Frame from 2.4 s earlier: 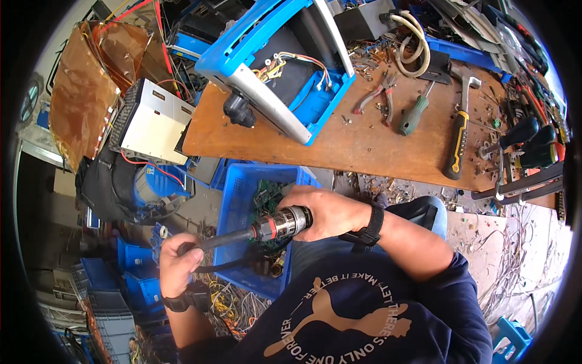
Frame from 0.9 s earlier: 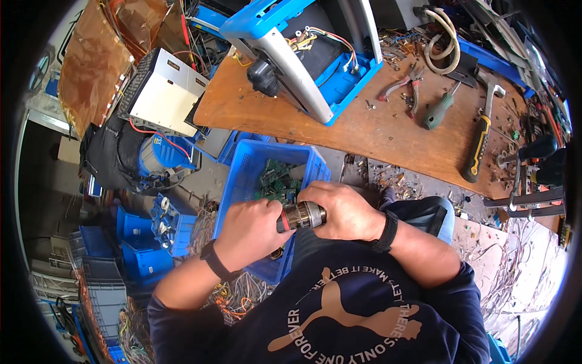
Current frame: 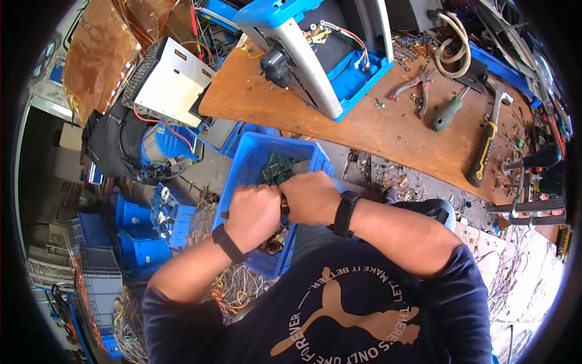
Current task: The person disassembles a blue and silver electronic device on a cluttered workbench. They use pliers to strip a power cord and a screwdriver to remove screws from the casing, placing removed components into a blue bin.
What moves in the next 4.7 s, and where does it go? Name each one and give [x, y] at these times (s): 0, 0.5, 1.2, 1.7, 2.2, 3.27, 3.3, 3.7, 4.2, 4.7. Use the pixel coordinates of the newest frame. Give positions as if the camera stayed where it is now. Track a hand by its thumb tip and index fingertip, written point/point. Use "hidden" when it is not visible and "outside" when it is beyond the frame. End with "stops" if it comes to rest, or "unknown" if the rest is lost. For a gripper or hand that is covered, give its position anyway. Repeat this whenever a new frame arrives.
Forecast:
thick black cable with metal connector: [283, 206] [272, 197] [242, 222] [256, 218] [212, 186] [168, 271] [168, 272] [224, 279] [228, 192] [208, 176]
left hand: [273, 207]/[269, 202] [265, 199]/[260, 197] [241, 216]/[232, 212] [245, 219]/[235, 215] [210, 201]/[202, 196] [83, 311]/[90, 313] [86, 311]/[94, 312] [155, 264]/[159, 265] [236, 221]/[242, 221] [290, 203]/[275, 190]
right hand: [293, 207]/[295, 205] [285, 209]/[282, 185] [264, 241]/[252, 203] [284, 235]/[276, 199] [307, 230]/[301, 203] [271, 206]/[259, 202] [272, 200]/[258, 199] [271, 202]/[270, 219] [114, 205]/[147, 211] [117, 161]/[137, 177]

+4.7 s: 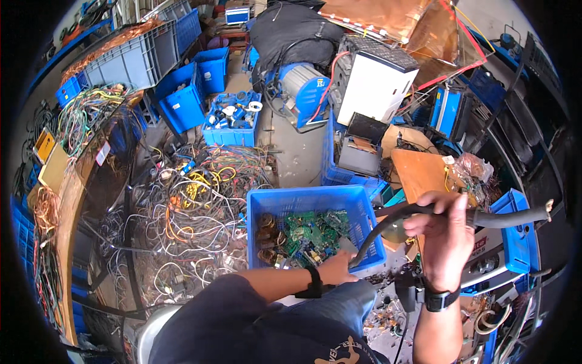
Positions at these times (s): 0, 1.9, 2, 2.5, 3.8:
thick black cable with metal connector: [387, 222] [394, 220] [414, 236] [340, 170] [211, 177]
left hand: [357, 279]/[354, 256] [325, 270]/[322, 262] [321, 263]/[321, 255] [301, 217]/[298, 228] [224, 183]/[218, 188]
right hand: [466, 195]/[440, 207] [456, 215]/[440, 217] [485, 226]/[472, 222] [419, 222]/[411, 222] [354, 286]/[348, 282]

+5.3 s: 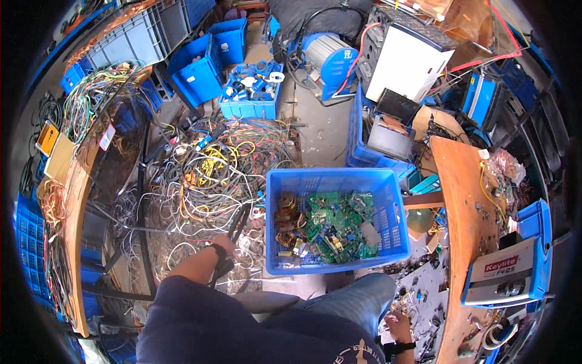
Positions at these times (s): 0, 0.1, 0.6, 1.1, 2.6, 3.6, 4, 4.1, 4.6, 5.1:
thick black cable with metal connector: [239, 221] [239, 222] [204, 94] hidden hidden hidden hidden hidden hidden hidden
blue and silver device casing: [505, 273] [505, 273] [505, 273] [505, 273] [505, 273] [508, 265] [509, 266] [510, 267] [513, 266] [516, 265]
left hand: [231, 246]/[226, 246] [233, 249]/[228, 248] [215, 119]/[208, 121] [268, 170]/[267, 168] [436, 278]/[438, 272] [500, 272]/[499, 256] [503, 270]/[496, 261] [504, 271]/[494, 265] stops
right hand: [386, 319]/[386, 318] [385, 320]/[386, 319] [384, 327]/[383, 327] [390, 337]/[389, 335] [380, 358]/[381, 356] [381, 361]/[384, 358] [380, 362]/[383, 359] [383, 363]/[385, 359] [494, 310]/[508, 299] [503, 279]/[510, 269]

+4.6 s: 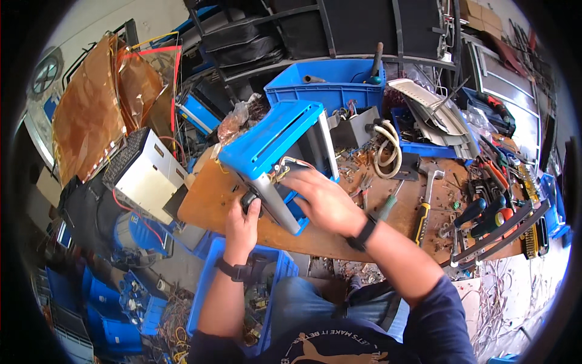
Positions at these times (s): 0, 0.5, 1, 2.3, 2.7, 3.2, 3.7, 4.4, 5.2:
blue and silver device casing: [277, 162] [277, 158] [277, 159] [281, 163] [283, 163] [290, 163] stops
bundle of yellow, red and white wires: [286, 166] [301, 164] [313, 163] [292, 175] [321, 150] [370, 127] [279, 222] [250, 252] [202, 257]
left hand: [256, 199]/[252, 197] [257, 200]/[256, 200] [257, 204]/[255, 196] [251, 198]/[251, 200] [253, 198]/[253, 199] [270, 218]/[270, 206] [287, 267]/[290, 259] [266, 272]/[268, 272] [213, 264]/[220, 265]
right hand: [300, 205]/[289, 186] [276, 186]/[267, 177] [277, 186]/[273, 178] [305, 179]/[305, 172] [336, 152]/[327, 138] [365, 84]/[353, 88] [275, 191]/[256, 199] [239, 255]/[241, 260] [354, 290]/[350, 282]

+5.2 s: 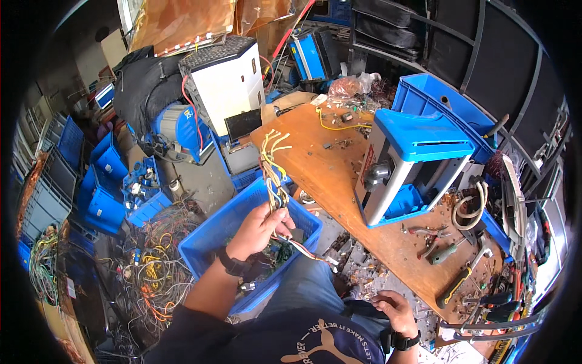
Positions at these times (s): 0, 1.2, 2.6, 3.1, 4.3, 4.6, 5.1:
bundle of yellow, red and white wires: [276, 196] [268, 203] [243, 227] [259, 221] [335, 241] stops
left hand: [283, 210]/[287, 214] [275, 218]/[276, 217] [241, 219]/[251, 225] [249, 211]/[261, 218] [329, 255]/[333, 255] [330, 254]/[332, 253] [328, 250]/[325, 247]
right hand: [379, 305]/[379, 295] [382, 303]/[375, 293] [371, 301]/[371, 291] [349, 293]/[351, 278] [349, 237]/[350, 215] [345, 241]/[343, 224] [351, 238]/[350, 222]

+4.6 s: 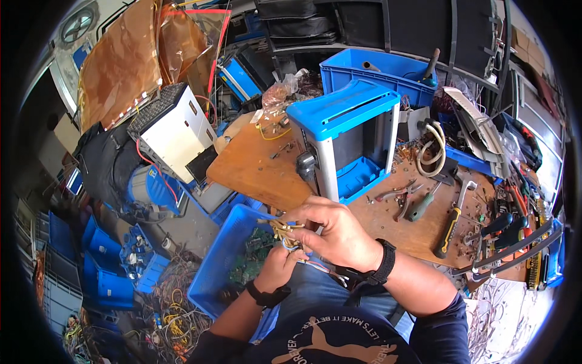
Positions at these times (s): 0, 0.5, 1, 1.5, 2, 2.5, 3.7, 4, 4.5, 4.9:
blue and silver device casing: [346, 138] [346, 138] [346, 138] [346, 138] [346, 138] [344, 139] [339, 145] [330, 145] [319, 143] [316, 145]
bundle of yellow, red and white wires: [289, 238] [294, 238] [241, 223] [242, 163] [259, 128] hidden hidden hidden hidden hidden
left hand: [302, 251]/[305, 249] [302, 248]/[300, 246] [253, 232]/[258, 234] [228, 152]/[240, 158] [268, 143]/[271, 144] [314, 166]/[289, 147] [294, 150]/[282, 149] [280, 156]/[269, 156] [269, 162]/[259, 162] [274, 169]/[263, 171]
right hand: [294, 234]/[285, 220] [302, 229]/[295, 216] [359, 273]/[357, 262] [387, 290]/[386, 279] [386, 297]/[386, 289] [385, 300]/[385, 291] [398, 305]/[398, 297] [397, 305]/[397, 298] [394, 306]/[395, 298] [395, 299]/[395, 288]

